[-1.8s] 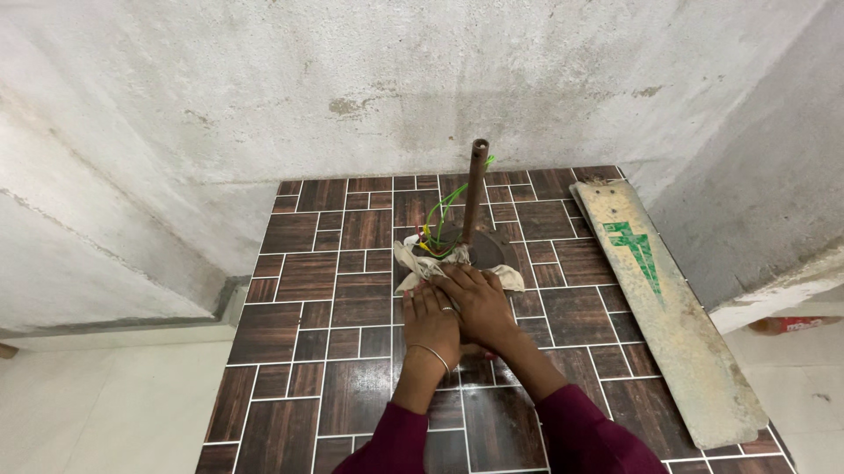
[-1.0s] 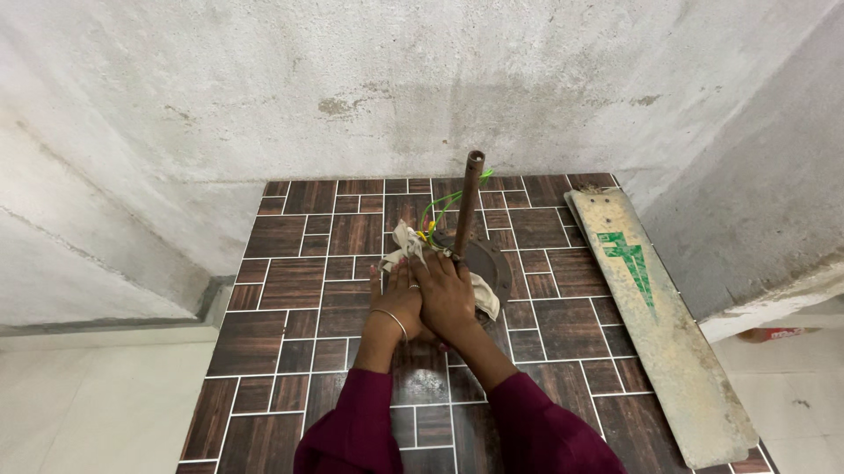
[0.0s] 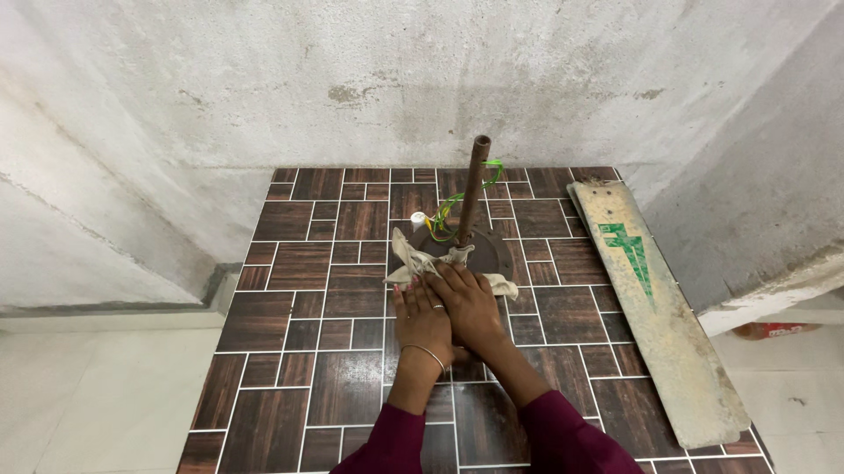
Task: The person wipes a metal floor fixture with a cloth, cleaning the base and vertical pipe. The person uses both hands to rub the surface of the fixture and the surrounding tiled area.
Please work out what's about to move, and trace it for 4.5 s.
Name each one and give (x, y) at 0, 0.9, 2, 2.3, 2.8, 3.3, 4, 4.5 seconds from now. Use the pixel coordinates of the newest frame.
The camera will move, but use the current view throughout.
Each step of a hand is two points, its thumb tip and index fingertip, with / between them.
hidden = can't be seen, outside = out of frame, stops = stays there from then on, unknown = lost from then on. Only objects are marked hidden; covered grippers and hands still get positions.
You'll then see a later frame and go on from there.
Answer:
beige cleaning cloth: (446, 269) (442, 267) (468, 287) (458, 281) (456, 275) (466, 266) (451, 261) (457, 267)
brown metal fan motor with pipe and wires: (463, 242) (462, 252) (462, 261) (465, 260) (465, 259) (472, 245) stops
left hand: (468, 353)/(429, 281) (464, 345)/(422, 263) (542, 400)/(482, 315) (502, 338)/(439, 286) (492, 317)/(434, 270) (533, 317)/(467, 284) (471, 305)/(428, 262) (501, 331)/(439, 272)
right hand: (438, 300)/(430, 273) (435, 297)/(423, 258) (491, 318)/(475, 293) (460, 315)/(451, 282) (443, 304)/(437, 271) (477, 290)/(462, 265) (440, 285)/(434, 259) (457, 293)/(447, 269)

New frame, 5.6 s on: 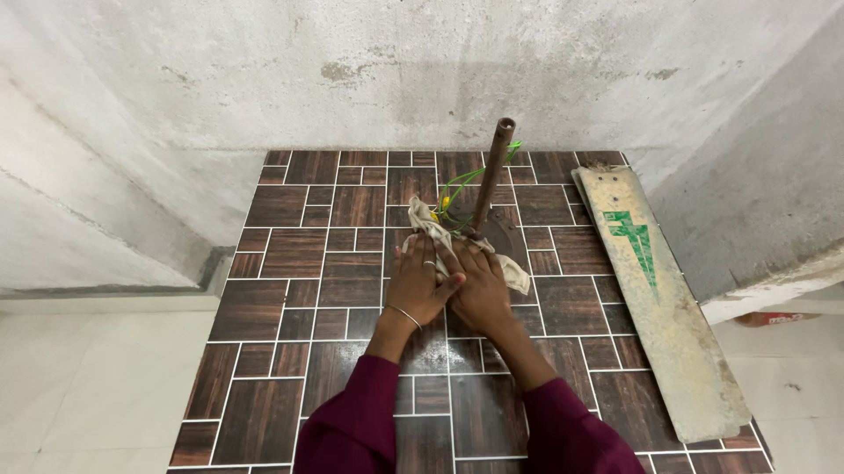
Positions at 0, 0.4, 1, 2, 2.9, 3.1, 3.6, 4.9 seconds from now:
beige cleaning cloth: (459, 246) (469, 262) (463, 256) (472, 273) (448, 253) (448, 257) (472, 286) (454, 265)
brown metal fan motor with pipe and wires: (475, 232) (474, 236) (475, 235) (473, 244) (475, 237) (472, 241) (474, 250) (473, 243)
left hand: (468, 278)/(430, 237) (503, 312)/(446, 263) (471, 278)/(442, 271) (539, 352)/(463, 289) (459, 283)/(417, 243) (465, 299)/(416, 253) (516, 363)/(455, 298) (467, 318)/(419, 266)
right hand: (440, 276)/(441, 240) (472, 290)/(464, 263) (444, 272)/(442, 244) (493, 298)/(473, 278) (427, 262)/(425, 242) (428, 272)/(428, 251) (482, 321)/(471, 293) (438, 284)/(432, 261)

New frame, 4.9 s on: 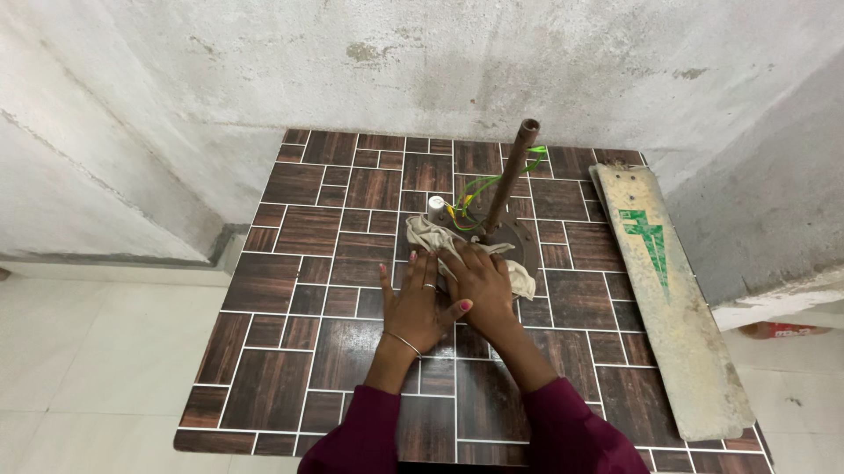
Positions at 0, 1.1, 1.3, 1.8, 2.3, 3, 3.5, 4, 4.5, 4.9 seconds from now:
beige cleaning cloth: (464, 255) (461, 255) (458, 248) (460, 261) (485, 283) (463, 246) (467, 258) (482, 276) (462, 249) (461, 248)
left hand: (474, 309)/(428, 254) (471, 294)/(431, 248) (463, 279)/(423, 236) (482, 321)/(432, 263) (520, 354)/(460, 290) (460, 265)/(428, 232) (474, 303)/(427, 257) (504, 355)/(455, 292) (451, 284)/(424, 239) (453, 289)/(423, 239)
right hand: (447, 273)/(442, 250) (442, 266)/(441, 247) (436, 258)/(437, 237) (450, 288)/(446, 263) (485, 316)/(478, 290) (431, 261)/(436, 232) (441, 288)/(440, 259) (478, 316)/(470, 290) (432, 270)/(435, 241) (431, 268)/(434, 242)

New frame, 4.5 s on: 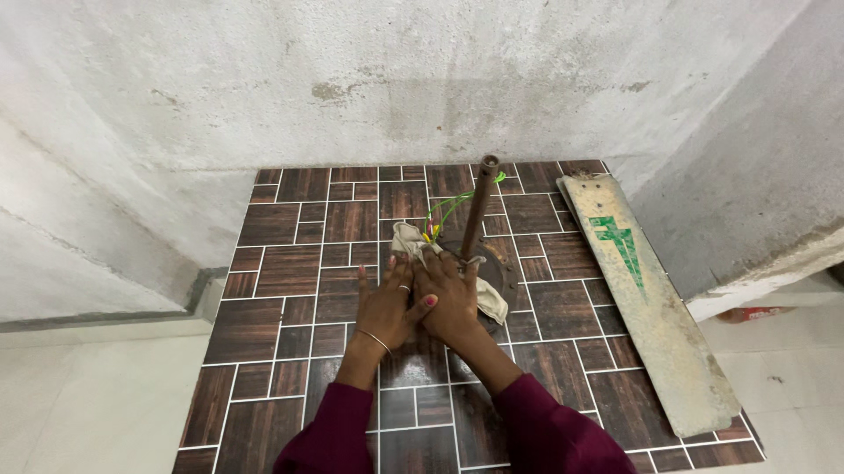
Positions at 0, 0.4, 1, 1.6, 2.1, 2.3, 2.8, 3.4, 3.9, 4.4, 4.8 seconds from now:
beige cleaning cloth: (446, 266) (445, 265) (456, 286) (450, 282) (446, 281) (449, 288) (451, 287) (454, 277) (456, 292) (462, 314) (458, 292)
brown metal fan motor with pipe and wires: (466, 258) (462, 253) (464, 264) (465, 260) (464, 263) (464, 262) (460, 264) (464, 256) (466, 264) (469, 277) (466, 268)
left hand: (438, 301)/(407, 259) (441, 306)/(407, 259) (491, 351)/(430, 305) (458, 311)/(406, 283) (457, 312)/(407, 276) (474, 340)/(418, 292) (473, 328)/(416, 288) (440, 283)/(398, 256) (468, 332)/(411, 290) (490, 358)/(430, 310) (450, 302)/(404, 268)
right hand: (418, 289)/(418, 260) (417, 288)/(417, 261) (450, 324)/(440, 302) (428, 298)/(419, 278) (421, 305)/(416, 278) (437, 324)/(430, 298) (435, 316)/(427, 289) (412, 279)/(410, 258) (430, 313)/(421, 287) (447, 341)/(441, 311) (416, 296)/(412, 268)

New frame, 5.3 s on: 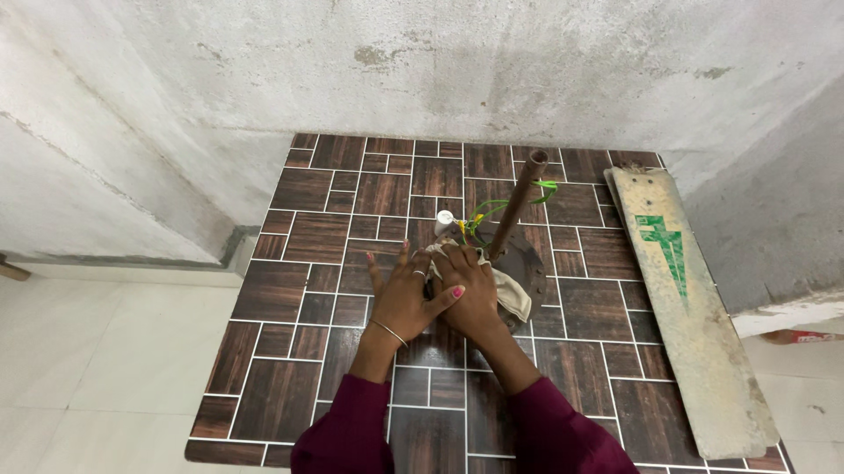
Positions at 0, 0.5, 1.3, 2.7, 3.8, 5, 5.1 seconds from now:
beige cleaning cloth: (480, 276) (488, 301) (483, 280) (489, 312) (477, 280) stops
left hand: (463, 294)/(427, 253) (496, 356)/(436, 305) (472, 302)/(422, 257) (526, 389)/(461, 323) (471, 311)/(421, 260) stops
right hand: (436, 276)/(435, 253) (452, 325)/(446, 299) (437, 282)/(435, 251) (480, 340)/(472, 314) (433, 274)/(432, 258) stops

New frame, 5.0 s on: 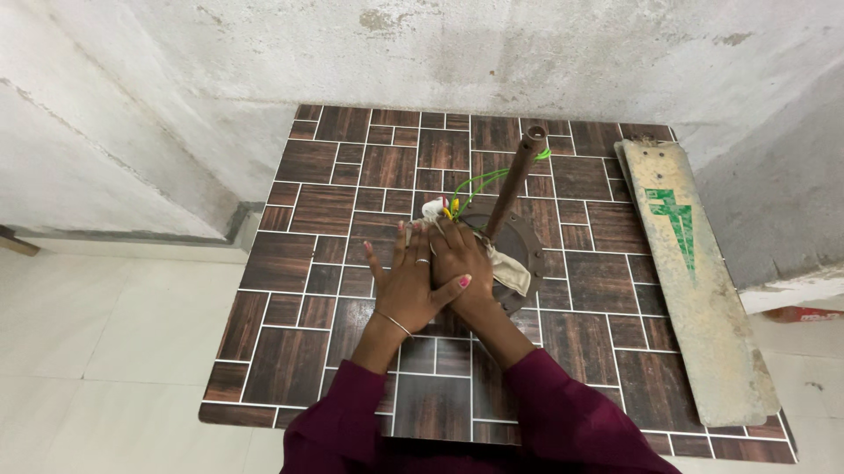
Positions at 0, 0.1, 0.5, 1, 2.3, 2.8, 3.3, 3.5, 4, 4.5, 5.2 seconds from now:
beige cleaning cloth: (480, 258) (479, 256) (472, 269) (480, 289) (477, 260) (474, 289) (484, 268) (474, 257) (473, 267) (471, 290) (471, 263)
left hand: (471, 283)/(420, 229) (467, 285)/(422, 232) (487, 331)/(425, 263) (532, 375)/(460, 299) (468, 300)/(417, 248) (507, 364)/(439, 291) (472, 297)/(418, 246) (457, 278)/(412, 228) (473, 311)/(417, 252) (516, 370)/(448, 295) (449, 291)/(410, 238)
right hand: (435, 252)/(431, 229) (433, 252)/(432, 229) (444, 287)/(437, 263) (487, 323)/(473, 299) (433, 266)/(427, 245) (462, 318)/(450, 291) (434, 268)/(427, 246) (428, 249)/(422, 230) (440, 273)/(428, 251) (471, 318)/(460, 292) (428, 257)/(423, 232)

